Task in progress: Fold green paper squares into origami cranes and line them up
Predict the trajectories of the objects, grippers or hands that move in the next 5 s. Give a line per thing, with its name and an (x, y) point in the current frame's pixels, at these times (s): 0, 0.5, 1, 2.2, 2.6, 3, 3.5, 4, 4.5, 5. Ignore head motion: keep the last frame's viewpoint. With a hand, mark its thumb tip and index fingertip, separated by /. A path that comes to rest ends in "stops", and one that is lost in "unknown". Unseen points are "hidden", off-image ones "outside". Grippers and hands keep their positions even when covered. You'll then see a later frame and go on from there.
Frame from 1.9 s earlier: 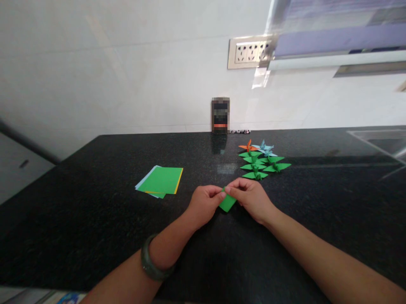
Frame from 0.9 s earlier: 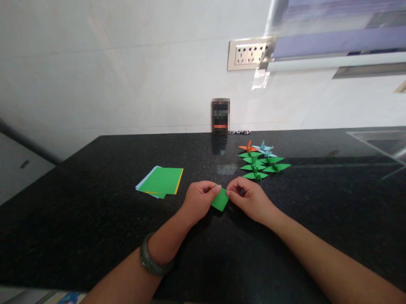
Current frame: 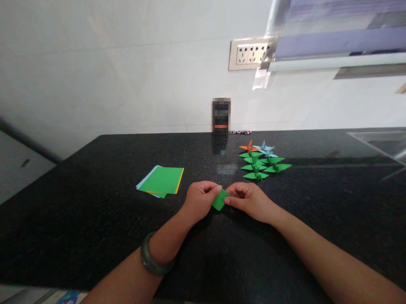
right hand: (224, 200)/(225, 200) (223, 195)/(227, 191) (226, 191)/(229, 197) (229, 191)/(230, 195) (229, 190)/(230, 192) (226, 198)/(227, 195) (225, 198)/(225, 200) (223, 201)/(229, 207) (224, 195)/(227, 202) (223, 191)/(227, 195)

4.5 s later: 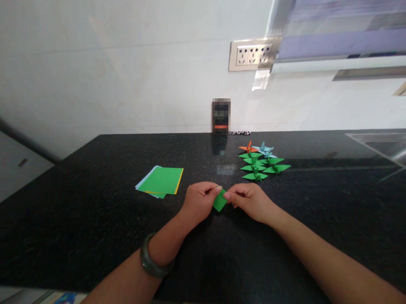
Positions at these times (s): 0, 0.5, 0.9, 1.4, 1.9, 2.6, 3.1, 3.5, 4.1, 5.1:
folded green origami paper: (220, 200) (222, 200) (223, 199) (223, 195) (230, 197) (230, 199) (230, 197) (228, 201) (223, 190) (227, 192)
left hand: (221, 188)/(223, 194) (222, 186)/(224, 192) (221, 186)/(222, 193) (219, 185)/(221, 191) (227, 194)/(227, 197) (227, 194)/(227, 203) (226, 193)/(226, 203) (225, 192)/(225, 201) (220, 184)/(220, 189) (220, 182)/(227, 188)
right hand: (224, 196)/(227, 204) (223, 192)/(227, 196) (226, 191)/(226, 197) (226, 189)/(228, 191) (231, 187)/(230, 191) (229, 187)/(229, 192) (230, 185)/(229, 193) (228, 189)/(228, 197) (230, 185)/(230, 191) (231, 184)/(230, 189)

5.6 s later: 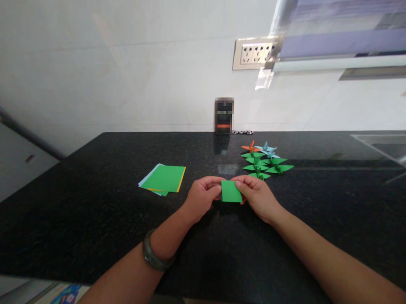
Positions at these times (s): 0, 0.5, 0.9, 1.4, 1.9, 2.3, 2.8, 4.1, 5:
folded green origami paper: (232, 191) (226, 195) (229, 191) (225, 197) (224, 199) (223, 202) (223, 199) (224, 196) (224, 202)
left hand: (225, 187)/(227, 181) (223, 188)/(223, 191) (227, 188)/(226, 189) (227, 188)/(227, 191) (225, 188)/(226, 191) (227, 186)/(224, 193) (226, 185)/(222, 194) (222, 186)/(225, 188) (227, 191)/(225, 195)
right hand: (233, 182)/(230, 185) (224, 201)/(223, 183) (231, 183)/(232, 194) (237, 188)/(225, 184) (238, 192)/(224, 193) (237, 195)/(222, 195) (227, 196)/(226, 194) (228, 194)/(233, 199) (229, 199)/(235, 204)

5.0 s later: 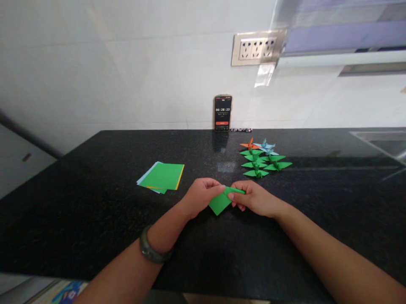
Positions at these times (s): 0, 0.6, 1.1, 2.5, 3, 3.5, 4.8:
folded green origami paper: (223, 199) (223, 199) (223, 200) (222, 204) (215, 187) (224, 190) (228, 188)
left hand: (225, 188)/(224, 192) (227, 190)/(223, 192) (228, 192)/(222, 194) (226, 191)/(224, 198) (214, 177)/(214, 182) (218, 176)/(222, 181) (226, 185)/(227, 184)
right hand: (227, 196)/(233, 201) (226, 193)/(232, 201) (227, 192)/(232, 200) (229, 193)/(228, 198) (242, 179)/(242, 184) (233, 182)/(235, 186) (230, 182)/(229, 182)

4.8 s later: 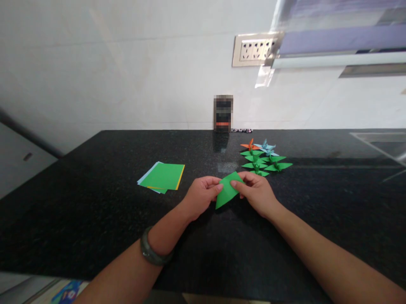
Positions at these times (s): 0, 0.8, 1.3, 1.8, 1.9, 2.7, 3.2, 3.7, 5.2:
folded green origami paper: (228, 189) (221, 195) (221, 194) (219, 196) (218, 196) (217, 194) (216, 194) (223, 194) (229, 192)
left hand: (226, 186)/(227, 185) (223, 186)/(225, 186) (224, 184)/(225, 187) (223, 181)/(222, 189) (224, 184)/(221, 189) (221, 177)/(222, 189) (222, 179)/(220, 188) (226, 184)/(222, 187) (227, 185)/(223, 190)
right hand: (230, 183)/(230, 183) (235, 194)/(221, 192) (237, 194)/(221, 192) (236, 197)/(218, 192) (235, 198)/(218, 192) (232, 199)/(219, 192) (230, 201)/(217, 192) (231, 187)/(228, 189) (227, 183)/(231, 194)

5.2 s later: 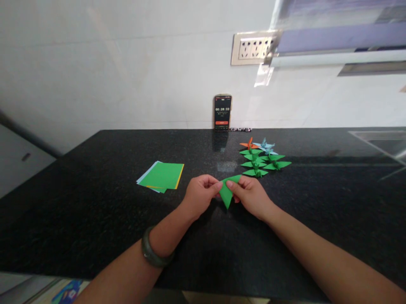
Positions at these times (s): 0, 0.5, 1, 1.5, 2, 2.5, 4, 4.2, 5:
folded green origami paper: (228, 190) (231, 186) (226, 186) (227, 188) (226, 187) (226, 186) (234, 196) (231, 187) (232, 186)
left hand: (225, 184)/(221, 188) (227, 183)/(223, 197) (224, 179)/(223, 192) (225, 180)/(224, 193) (225, 180)/(224, 193) (224, 180)/(223, 193) (231, 186)/(229, 199) (225, 179)/(225, 192) (232, 192)/(227, 194)
right hand: (225, 182)/(229, 193) (234, 175)/(234, 189) (230, 185)/(226, 187) (230, 185)/(227, 187) (230, 185)/(227, 188) (229, 186)/(227, 186) (228, 195)/(226, 182) (235, 174)/(232, 173) (226, 185)/(232, 183)

